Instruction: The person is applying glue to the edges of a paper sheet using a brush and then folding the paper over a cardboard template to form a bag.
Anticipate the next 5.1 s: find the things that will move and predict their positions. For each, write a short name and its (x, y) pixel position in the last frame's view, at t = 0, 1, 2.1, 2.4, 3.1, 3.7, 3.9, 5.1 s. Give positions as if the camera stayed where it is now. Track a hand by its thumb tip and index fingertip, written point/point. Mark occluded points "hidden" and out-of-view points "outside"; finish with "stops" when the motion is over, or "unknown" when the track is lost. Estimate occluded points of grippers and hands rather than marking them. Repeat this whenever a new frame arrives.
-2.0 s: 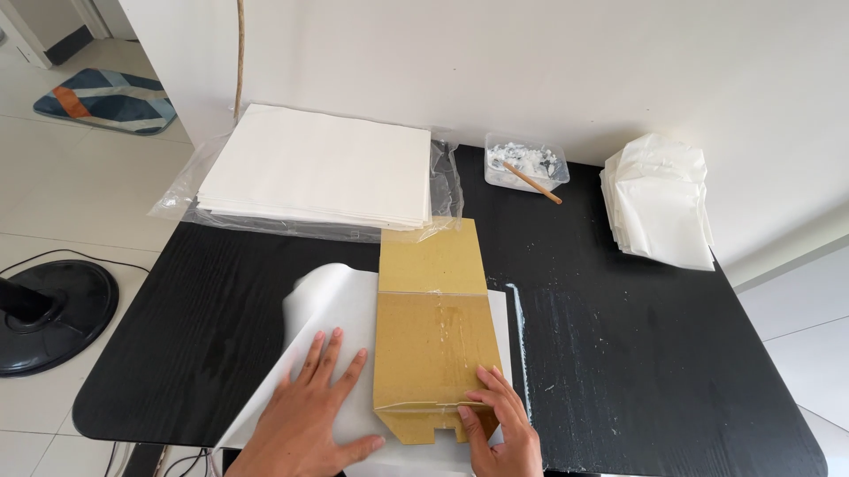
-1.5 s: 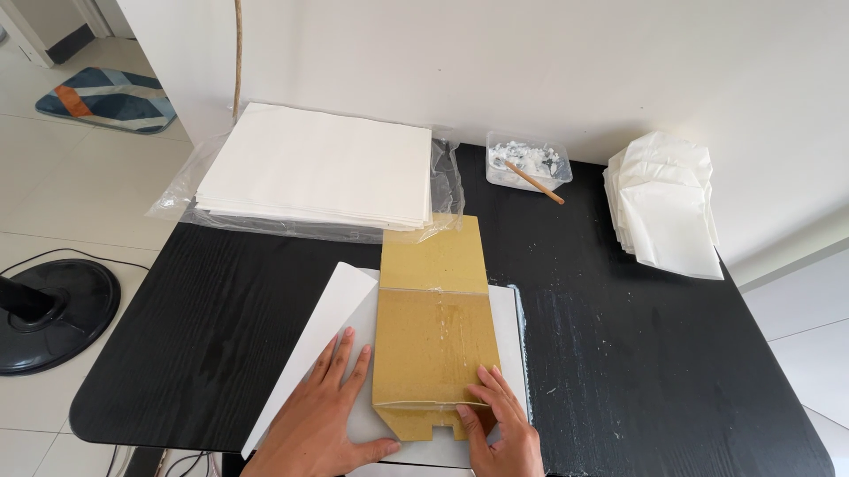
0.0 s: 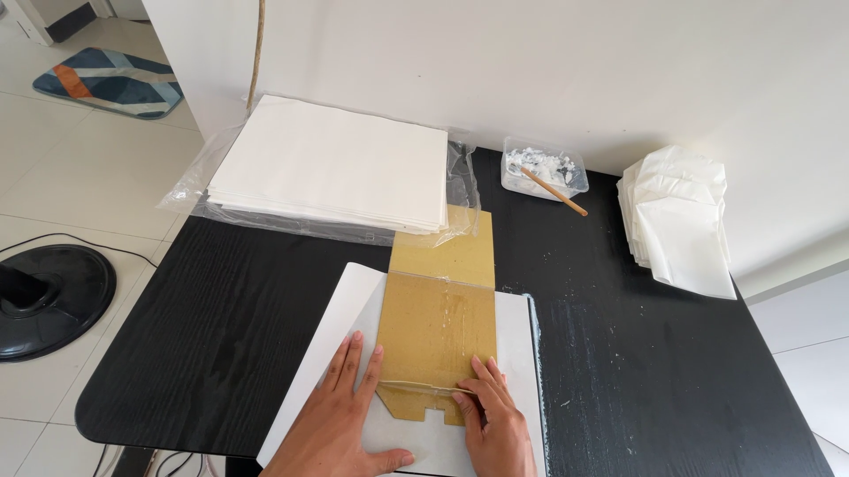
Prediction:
white paper sheet: (374, 374) (376, 349) (443, 377) stops
yellow-brown cardboard template: (440, 311) (478, 283) (478, 283) (478, 283) (478, 283) (478, 283) (478, 283) (463, 278)
left hand: (415, 461)/(378, 349) outside/(408, 476) (446, 350)/(410, 309) (427, 347)/(402, 303) (437, 343)/(406, 294) (443, 341)/(417, 294) (440, 335)/(415, 291) (444, 341)/(417, 291)
right hand: (459, 396)/(457, 386) (441, 422)/(456, 392) (464, 429)/(472, 381) (469, 428)/(470, 386) (458, 423)/(470, 382) (487, 431)/(478, 383) (477, 426)/(479, 391) (481, 416)/(474, 409)

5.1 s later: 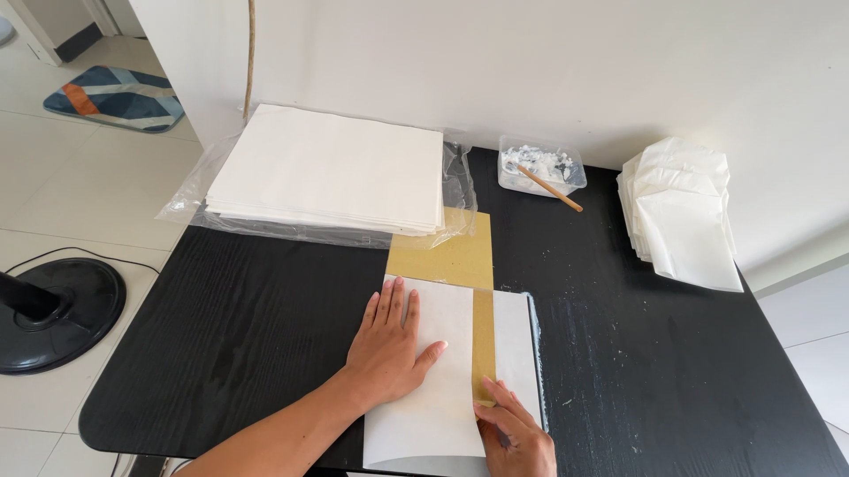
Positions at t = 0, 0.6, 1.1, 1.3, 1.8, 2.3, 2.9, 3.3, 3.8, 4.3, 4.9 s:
left hand: (442, 342)/(415, 292) (442, 340)/(415, 289) (443, 343)/(415, 292) (438, 366)/(405, 309) (369, 471)/(373, 439) (390, 389)/(396, 299) (389, 396)/(425, 303) (427, 402)/(446, 314) (430, 402)/(449, 314) (470, 445)/(484, 340) (483, 429)/(487, 341)
right hand: (481, 417)/(474, 410) (484, 412)/(488, 381) (456, 365)/(453, 323) (453, 366)/(453, 322) (452, 366)/(455, 319) (454, 365)/(459, 318) (474, 328)/(502, 277) (473, 328)/(500, 272) (482, 315)/(519, 277) (495, 340)/(511, 295) (489, 335)/(520, 293)

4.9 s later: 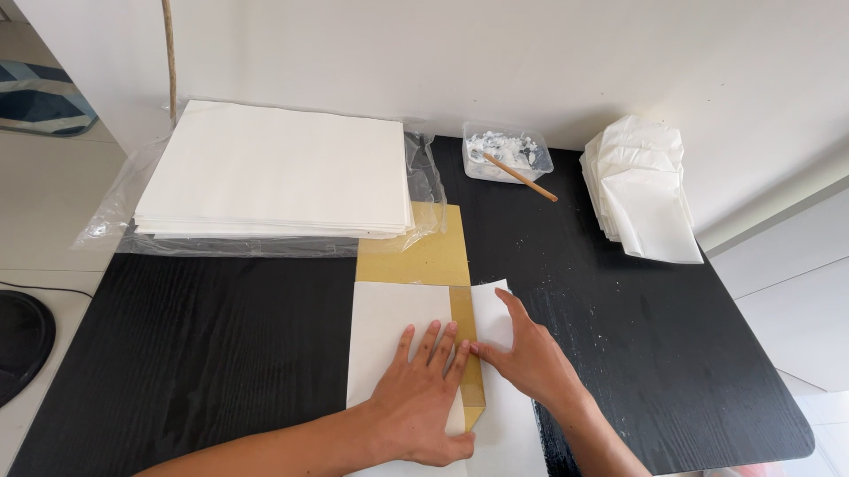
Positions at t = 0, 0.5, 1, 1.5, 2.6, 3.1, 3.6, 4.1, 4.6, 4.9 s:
white paper sheet: (438, 382) (436, 376) (438, 375) (424, 374) (420, 379) (415, 380) (419, 378) (420, 378) (414, 379) (421, 384)
left hand: (476, 440)/(470, 345) (476, 427)/(466, 345) (449, 413)/(430, 310) (454, 420)/(436, 312) (468, 379)/(446, 305) (464, 381)/(437, 300) (465, 387)/(438, 305) (465, 382)/(440, 296) (456, 355)/(432, 292) (455, 373)/(436, 302)
right hand: (472, 341)/(499, 292) (482, 338)/(495, 298) (492, 322)/(497, 284) (461, 325)/(463, 284) (479, 391)/(470, 346) (486, 475)/(476, 388) (474, 347)/(469, 318) (483, 434)/(480, 348) (486, 459)/(496, 446) (528, 454)/(541, 415)

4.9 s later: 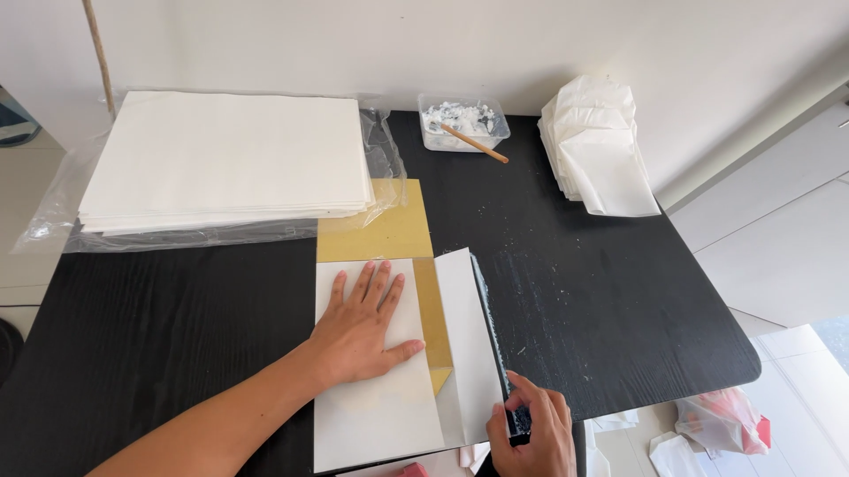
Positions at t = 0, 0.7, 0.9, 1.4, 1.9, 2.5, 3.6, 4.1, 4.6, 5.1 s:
white paper sheet: (402, 360) (406, 340) stops
wooden glue brush: (471, 142) (471, 142) (474, 143) (498, 122) (507, 120) (506, 121) (625, 196) (644, 214) (567, 161) (554, 177)
left hand: (422, 342)/(400, 276) (432, 354)/(407, 283) (436, 359)/(413, 274) (425, 361)/(436, 271) (423, 350)/(442, 280) (421, 337)/(440, 283) (435, 362)/(442, 300) (427, 360)/(446, 295) (421, 364)/(454, 287) (413, 358)/(454, 287)
right hand: (498, 410)/(508, 373) (507, 188)/(533, 164) (467, 155)/(482, 135) (485, 120)/(480, 117) (493, 116)/(489, 122) (493, 117)/(489, 123) (602, 193)/(588, 190) (609, 211)/(597, 215) (548, 170)/(545, 186) (538, 186)/(532, 197)

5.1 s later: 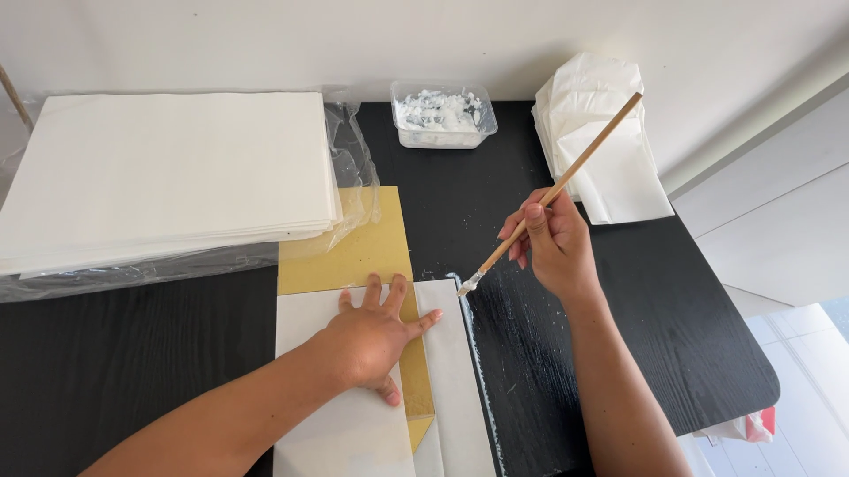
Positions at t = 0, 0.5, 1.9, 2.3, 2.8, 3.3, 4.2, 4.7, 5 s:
wooden glue brush: (552, 193) (541, 193) (578, 267) (574, 263) (560, 259) (557, 257) (599, 294) (583, 307) (602, 321)
right hand: (532, 202)/(526, 214) (521, 204)/(510, 210) (508, 265)/(499, 269) (506, 265)/(494, 268) (497, 268)/(485, 273) (496, 271)/(487, 277) (525, 305)/(517, 314) (505, 306)/(497, 312) (516, 325)/(511, 331)

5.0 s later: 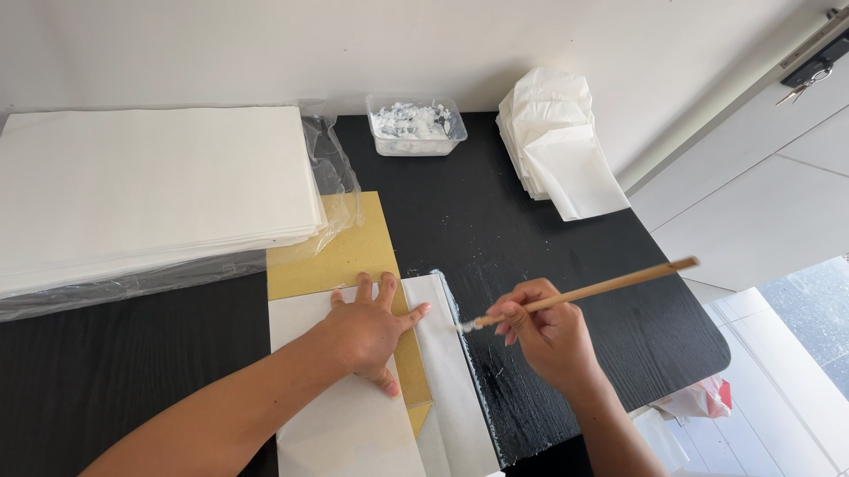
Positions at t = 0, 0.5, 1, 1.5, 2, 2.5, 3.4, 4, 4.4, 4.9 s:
wooden glue brush: (578, 294) (560, 291) (568, 305) (562, 292) (598, 315) (593, 335) (592, 336) (629, 372) (621, 411) (616, 410)
right hand: (503, 305)/(498, 313) (497, 309)/(497, 309) (501, 298)/(487, 289) (501, 313)/(495, 320) (510, 314)/(515, 313) (515, 350)/(517, 352) (509, 331)/(502, 328) (541, 371)/(527, 363) (536, 395)/(525, 408) (533, 392)/(520, 400)

